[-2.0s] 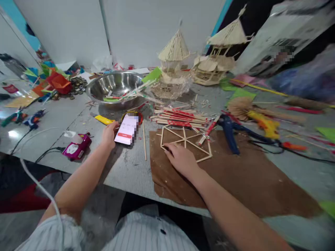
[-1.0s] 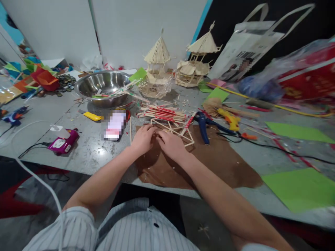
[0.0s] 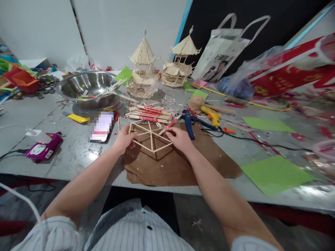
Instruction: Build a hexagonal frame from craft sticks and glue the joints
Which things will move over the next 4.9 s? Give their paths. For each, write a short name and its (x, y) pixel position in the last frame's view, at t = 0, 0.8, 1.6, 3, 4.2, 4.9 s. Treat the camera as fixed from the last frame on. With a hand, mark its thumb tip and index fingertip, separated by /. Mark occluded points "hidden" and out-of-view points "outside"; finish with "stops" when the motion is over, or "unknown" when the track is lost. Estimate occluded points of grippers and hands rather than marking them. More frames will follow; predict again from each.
hexagonal stick frame: (151, 133) (156, 142) (151, 159) (152, 139) (154, 143) (155, 142)
empty red and clear wrapper: (170, 125) (171, 133) (165, 134) (177, 126) (172, 129) (175, 125)
left hand: (138, 133)/(135, 127) (138, 138)/(141, 134) (139, 139)/(143, 137) (131, 125)/(133, 124) (134, 129)/(136, 128) (139, 131)/(138, 132)
right hand: (167, 133)/(165, 131) (177, 131)/(171, 128) (173, 131)/(168, 125) (183, 121)/(178, 123) (181, 121)/(175, 124) (167, 131)/(168, 129)

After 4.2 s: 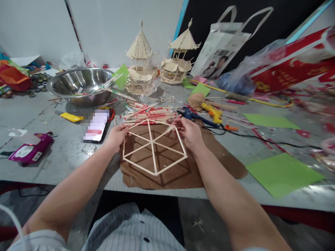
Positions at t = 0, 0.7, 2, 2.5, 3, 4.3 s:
hexagonal stick frame: (152, 142) (152, 142) (147, 148) (146, 148) (146, 145) (145, 145)
left hand: (130, 128)/(133, 126) (135, 130)/(135, 131) (132, 134)/(132, 131) (133, 135)/(132, 131) (132, 137)/(131, 135) (128, 136)/(132, 134)
right hand: (181, 118)/(174, 122) (166, 129)/(166, 127) (163, 135)/(160, 134) (163, 136)/(163, 137) (164, 136)/(162, 133) (163, 136)/(161, 134)

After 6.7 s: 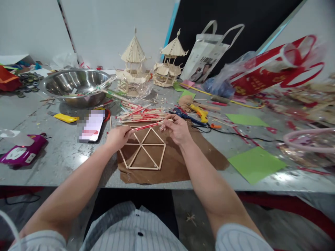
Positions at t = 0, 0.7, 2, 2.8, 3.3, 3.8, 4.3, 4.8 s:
wooden chopstick: (149, 125) (152, 127) (159, 118) (151, 120) (155, 121) (171, 115) (164, 116) (157, 120)
wooden chopstick: (149, 127) (152, 128) (160, 119) (151, 121) (155, 122) (171, 116) (164, 116) (157, 121)
red and clear chopstick wrapper: (144, 128) (144, 130) (131, 117) (136, 115) (136, 115) (136, 115) hidden hidden
left hand: (134, 131)/(131, 134) (137, 134)/(132, 141) (129, 126)/(127, 133) (120, 119)/(118, 108) (126, 127)/(128, 125) (126, 133)/(129, 130) stops
right hand: (164, 121)/(165, 119) (160, 122)/(158, 123) (193, 112)/(190, 114) (174, 115)/(174, 116) (171, 116)/(171, 116) (182, 112)/(181, 112) (171, 117)/(170, 116) (167, 120)/(165, 118)

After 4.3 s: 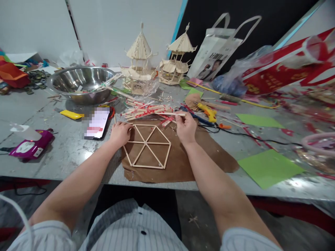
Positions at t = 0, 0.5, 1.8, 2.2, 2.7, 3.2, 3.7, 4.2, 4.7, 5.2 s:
wooden chopstick: (170, 114) (162, 117) (185, 115) (172, 114) (168, 114) (162, 117) (157, 117) stops
wooden chopstick: (170, 114) (162, 119) (186, 116) (172, 115) (168, 115) (162, 118) (157, 118) stops
left hand: (129, 130)/(133, 127) (129, 131)/(132, 128) (133, 128)/(132, 127) (131, 130)/(132, 128) (129, 132)/(133, 120) (132, 132)/(130, 114) (133, 128)/(130, 115) (137, 127)/(135, 131) (137, 125)/(134, 131) (135, 123)/(133, 131)
right hand: (178, 115)/(176, 114) (173, 118)/(171, 116) (199, 110)/(194, 109) (184, 115)/(181, 114) (175, 117)/(172, 114) (176, 116)/(173, 115) (173, 116)/(173, 114) (173, 115)/(172, 114) (173, 115)/(173, 114) (176, 112)/(177, 114)

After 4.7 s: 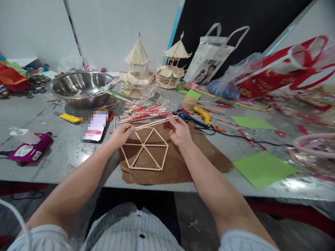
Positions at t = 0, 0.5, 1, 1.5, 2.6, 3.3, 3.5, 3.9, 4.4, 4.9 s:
wooden chopstick: (155, 123) (155, 122) (154, 123) (157, 124) (138, 119) (141, 117) (143, 117) (139, 115) (137, 109) (141, 116)
wooden chopstick: (155, 124) (155, 124) (155, 124) (157, 125) (155, 123) (166, 131) (163, 133) (157, 121) (149, 134) (146, 132)
left hand: (135, 128)/(133, 134) (133, 126)/(131, 134) (134, 126)/(131, 131) (138, 132)/(137, 136) (130, 128)/(128, 135) (130, 129)/(128, 133) (133, 131)/(133, 132) (127, 127)/(127, 128) stops
right hand: (170, 118)/(170, 117) (173, 116)/(174, 117) (173, 116)/(174, 117) (166, 120)/(165, 119) (178, 119)/(179, 118) (177, 118)/(175, 118) (171, 120)/(172, 118) (170, 120)/(170, 118) (162, 129)/(162, 127) (156, 134)/(155, 135)

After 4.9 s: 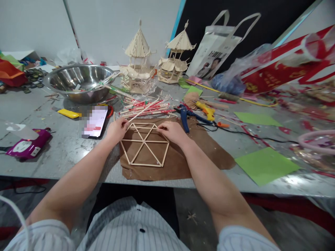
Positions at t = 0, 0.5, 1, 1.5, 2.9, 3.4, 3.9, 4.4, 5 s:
hexagonal stick frame: (143, 142) (144, 142) (145, 145) (145, 145) (147, 155) stops
wooden chopstick: (141, 112) (146, 116) (145, 117) (136, 125) (153, 125) (155, 126) stops
wooden chopstick: (147, 128) (143, 135) (149, 127) (159, 121) (156, 119) stops
left hand: (128, 124)/(128, 124) (130, 126)/(130, 127) (130, 125)/(129, 126) (128, 131)/(125, 133) (134, 134)/(133, 135) (136, 129)/(136, 134) (135, 137)/(137, 133) (133, 141)/(136, 138) (136, 135)/(135, 138)
right hand: (157, 130)/(156, 131) (155, 140)/(156, 141) (160, 128)/(159, 129) (171, 124)/(171, 126) (156, 128)/(151, 128) (155, 124)/(153, 125) (156, 125)/(153, 125) stops

